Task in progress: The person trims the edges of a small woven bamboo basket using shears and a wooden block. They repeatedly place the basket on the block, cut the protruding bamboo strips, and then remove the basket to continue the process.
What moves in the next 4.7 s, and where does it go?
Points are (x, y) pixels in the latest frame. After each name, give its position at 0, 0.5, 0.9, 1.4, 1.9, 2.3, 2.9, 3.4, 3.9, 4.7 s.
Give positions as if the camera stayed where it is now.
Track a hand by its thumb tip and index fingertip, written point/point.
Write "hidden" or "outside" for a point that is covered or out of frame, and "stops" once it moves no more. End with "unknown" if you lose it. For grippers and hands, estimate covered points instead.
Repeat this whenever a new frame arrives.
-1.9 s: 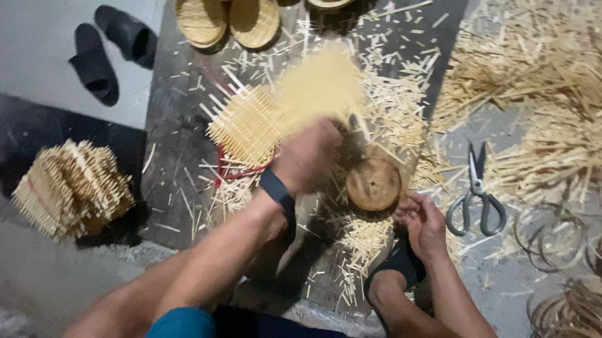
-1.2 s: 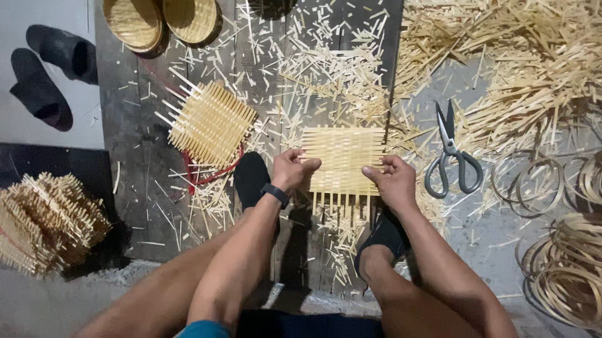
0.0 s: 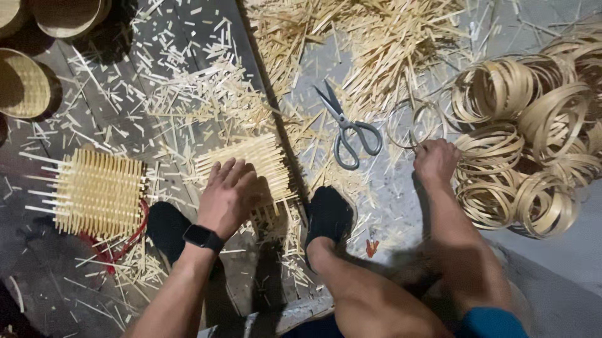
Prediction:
woven bamboo mat for a basket: (249, 169) (218, 213) stops
thin bamboo ring: (431, 127) (293, 199) (289, 201) (258, 231) (253, 237) (257, 230) (256, 219) (235, 193) (252, 176) (260, 174)
left hand: (255, 194)/(254, 172) (270, 150)/(283, 155) (297, 208)/(304, 197) (227, 162)/(239, 176) (240, 158)/(238, 174) (242, 161)/(245, 183) (222, 174)/(231, 197) (210, 168)/(220, 169) (235, 173)/(231, 169) (242, 172)/(234, 170)
right hand: (417, 146)/(422, 143) (328, 214)/(326, 196) (347, 117)/(335, 147) (297, 136)/(312, 168) (289, 145)/(308, 170) (289, 146)/(307, 161) (307, 129)/(311, 154) (280, 161)/(282, 156) (289, 156)/(292, 150) (291, 156)/(294, 152)

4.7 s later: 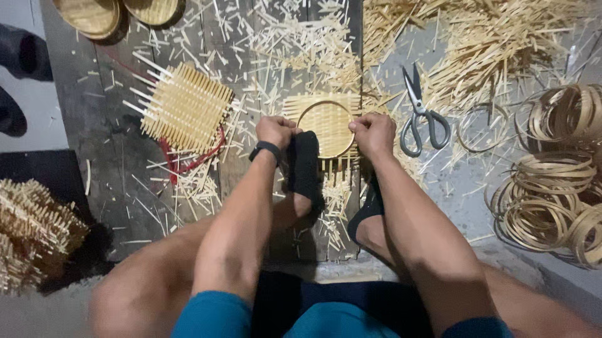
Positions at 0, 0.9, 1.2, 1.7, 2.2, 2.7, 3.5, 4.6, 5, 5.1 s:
woven bamboo mat for a basket: (325, 127) (317, 108) (322, 103) (327, 97) (370, 118) (386, 77) (365, 39) (375, 21) (374, 25) hidden
round wooden block mold: hidden hidden hidden hidden (331, 136) (324, 130) (331, 113) (331, 112) (330, 113) (335, 114)
large metal shears: (420, 110) (420, 110) (420, 110) (420, 110) (420, 110) (422, 111) (383, 126) (382, 110) (379, 107) (379, 106)
thin bamboo ring: (325, 129) (328, 130) (329, 129) (326, 137) (325, 134) (324, 130) (330, 113) (330, 111) (328, 113) (335, 114)
left hand: (299, 131)/(292, 128) (326, 100)/(325, 97) (326, 98)/(321, 105) (319, 102)/(318, 110) (326, 144)/(331, 135) (336, 150)/(327, 114) (349, 126)/(334, 99) (344, 129)/(324, 97) (339, 130)/(330, 97) (340, 130)/(337, 98)
right hand: (352, 126)/(356, 123) (322, 154)/(319, 167) (324, 157)/(324, 165) (346, 118)/(349, 123) (451, 128)/(455, 121) (414, 148)/(427, 132) (388, 149)/(395, 143) (386, 134)/(398, 120) (389, 129)/(398, 117) (386, 129)/(398, 114)

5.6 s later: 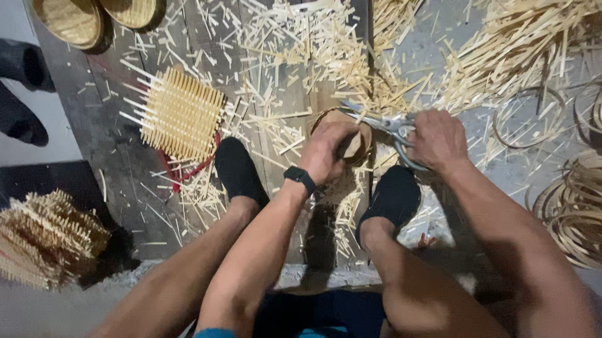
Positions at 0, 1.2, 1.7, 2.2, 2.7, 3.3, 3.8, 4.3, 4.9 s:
woven bamboo mat for a basket: hidden hidden hidden hidden hidden hidden (349, 145) (344, 150) outside
round wooden block mold: (342, 137) (342, 138) (343, 138) (344, 143) (351, 159) (352, 142) (360, 155) (361, 166) (359, 165)
large metal shears: (391, 126) (384, 125) (391, 127) (456, 100) (451, 104) stops
thin bamboo ring: (341, 137) (341, 138) (342, 138) (344, 142) (351, 156) (352, 141) (349, 145) (344, 150) outside
left hand: (344, 158)/(355, 127) (348, 161)/(357, 138) (342, 155)/(342, 122) (332, 121)/(323, 106) (345, 124)/(344, 124) (331, 157)/(335, 159) (341, 146)/(338, 132) (324, 130)/(327, 129) (290, 113)/(298, 117)
right hand: (414, 138)/(422, 127) (404, 142)/(417, 126) (408, 142)/(419, 129) (439, 132)/(461, 112) (374, 142)/(374, 144) (373, 150)/(377, 157) (356, 173)/(368, 138) (360, 175)/(364, 165) (379, 169)/(370, 157)

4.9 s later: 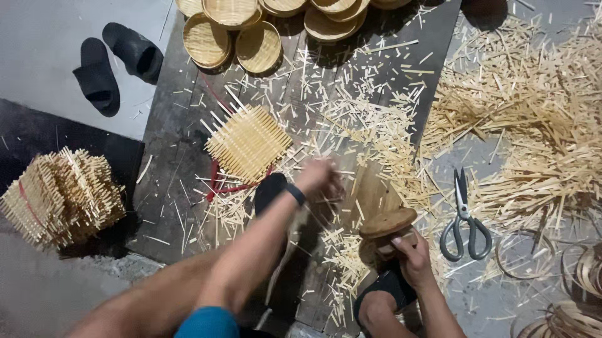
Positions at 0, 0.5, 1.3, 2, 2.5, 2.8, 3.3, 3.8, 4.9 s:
round wooden block mold: (388, 227) (372, 210) (366, 205) hidden hidden hidden hidden hidden hidden
woven bamboo mat for a basket: (248, 143) (248, 143) (328, 132) (377, 207) (385, 211) stops
thin bamboo ring: (525, 254) (525, 254) (525, 254) (525, 254) (525, 254) (547, 261) (511, 247) (425, 298) (401, 216)
left hand: (335, 165)/(337, 171) (302, 162)/(304, 151) (317, 178)/(315, 179) (339, 200)/(331, 197) (316, 182)/(302, 168) (318, 173)/(308, 158) (455, 248)/(467, 245) (427, 189)/(418, 240) (380, 169)/(373, 180)
right hand: (400, 237)/(392, 225) (391, 220)/(386, 215) (418, 209)/(400, 206) (391, 211)/(399, 209) (489, 246)/(501, 244) (525, 269)/(529, 265) (537, 243)/(549, 228) (423, 255)/(430, 247) (458, 202)/(449, 232)

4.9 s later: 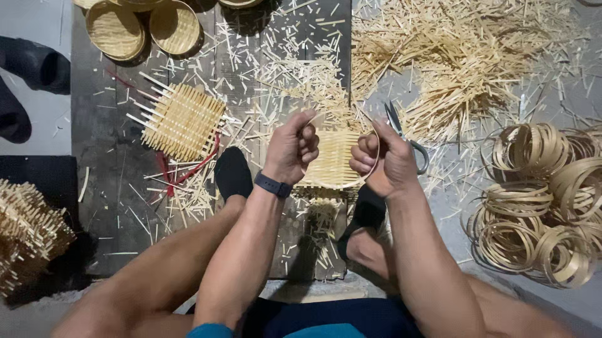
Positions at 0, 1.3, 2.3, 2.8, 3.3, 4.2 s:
thin bamboo ring: (339, 148) (326, 157) (327, 165) (330, 160) (328, 165) (321, 162)
left hand: (309, 111)/(306, 123) (301, 155)/(298, 149) (328, 139)/(323, 137) (327, 132)/(324, 131) (326, 135)/(317, 140) (312, 143)/(304, 126)
right hand: (381, 120)/(381, 149) (350, 154)/(354, 148) (351, 161)/(355, 161) (314, 181)/(314, 192) (348, 147)/(350, 154) (371, 112)/(374, 108)

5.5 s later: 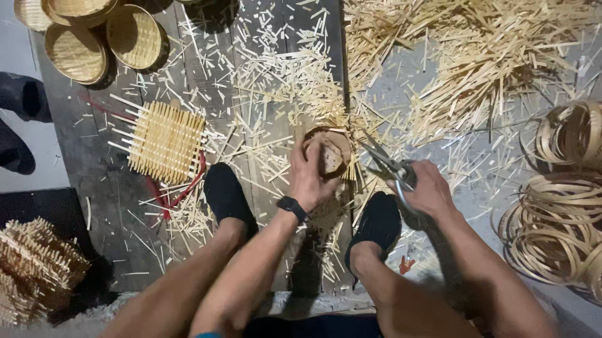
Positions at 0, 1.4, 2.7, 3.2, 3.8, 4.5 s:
round wooden block mold: (328, 153) (325, 162) (316, 156) (326, 161) (327, 167) (335, 185)
large metal shears: (395, 171) (371, 155) (372, 155) (374, 155) (408, 140) (412, 129)
woven bamboo mat for a basket: (332, 153) (325, 161) (316, 153) hidden hidden hidden
thin bamboo ring: (327, 153) (324, 162) (315, 156) (325, 160) (326, 166) (334, 180)
left hand: (329, 172)/(320, 142) (320, 174)/(322, 147) (322, 179)/(324, 148) (324, 187)/(329, 153) (328, 193)/(333, 158) (324, 164)/(316, 164)
right hand: (390, 183)/(408, 171) (389, 168)/(399, 158) (384, 169)/(401, 153) (391, 168)/(402, 158) (407, 161)/(427, 148) (351, 170)/(352, 172)

